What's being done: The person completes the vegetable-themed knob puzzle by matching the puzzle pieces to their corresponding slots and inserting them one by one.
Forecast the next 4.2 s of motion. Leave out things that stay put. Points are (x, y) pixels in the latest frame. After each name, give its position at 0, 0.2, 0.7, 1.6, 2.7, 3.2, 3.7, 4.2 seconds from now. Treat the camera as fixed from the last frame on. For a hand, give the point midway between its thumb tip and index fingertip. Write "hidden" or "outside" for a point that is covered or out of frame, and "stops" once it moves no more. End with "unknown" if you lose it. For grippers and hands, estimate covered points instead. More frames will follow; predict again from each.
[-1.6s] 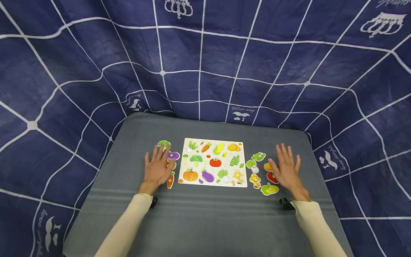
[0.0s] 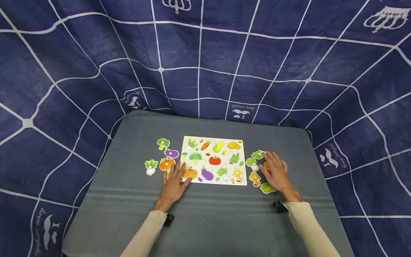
right hand: (261, 161) (261, 162) (257, 163) (254, 165) (252, 167) (253, 167) (254, 167) (251, 164)

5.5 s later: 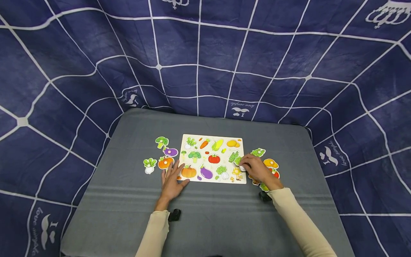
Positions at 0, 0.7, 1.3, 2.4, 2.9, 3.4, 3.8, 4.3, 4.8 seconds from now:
white radish puzzle piece with green leaves: (241, 164) (234, 167) (229, 168) (223, 172) stops
right hand: (239, 166) (232, 169) (228, 171) (220, 175) (220, 176) (219, 173) (220, 173) (224, 172) (231, 172)

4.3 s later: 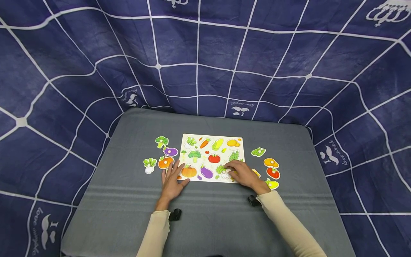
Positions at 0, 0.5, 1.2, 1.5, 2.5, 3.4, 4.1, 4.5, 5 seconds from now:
right hand: (224, 172) (231, 171) (243, 170) (248, 170) (255, 177) (253, 178) (252, 178) (252, 177) (250, 175)

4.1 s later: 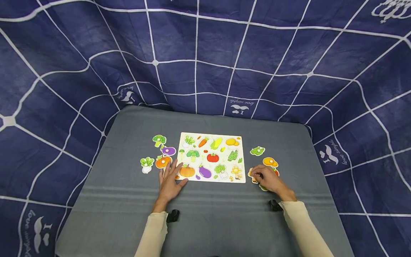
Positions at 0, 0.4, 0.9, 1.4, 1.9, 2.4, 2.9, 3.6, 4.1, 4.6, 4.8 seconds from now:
orange mushroom puzzle piece: (254, 176) (254, 174) (252, 172) (249, 170) (246, 170) (240, 171) (238, 171) stops
right hand: (251, 178) (251, 177) (249, 174) (247, 173) (244, 171) (239, 172) (235, 173) stops

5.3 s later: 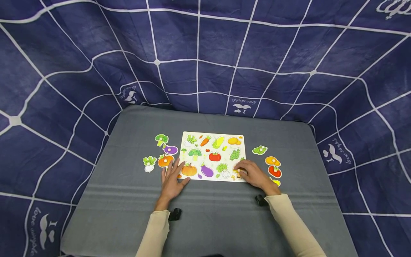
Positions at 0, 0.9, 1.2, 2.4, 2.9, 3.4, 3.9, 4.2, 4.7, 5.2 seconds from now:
right hand: (235, 173) (246, 172) (250, 170) (272, 171) stops

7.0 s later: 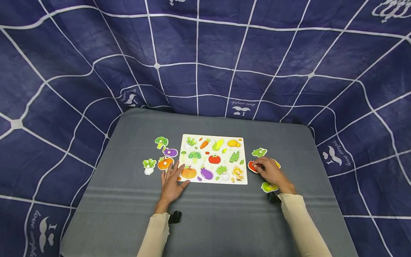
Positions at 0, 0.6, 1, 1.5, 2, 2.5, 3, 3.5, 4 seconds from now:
red tomato puzzle piece: (254, 167) (244, 165) (236, 162) (228, 160) (219, 159) (214, 159) stops
right hand: (253, 168) (241, 166) (234, 163) (225, 161) (215, 159) (211, 159) (209, 160) (210, 159) (215, 158)

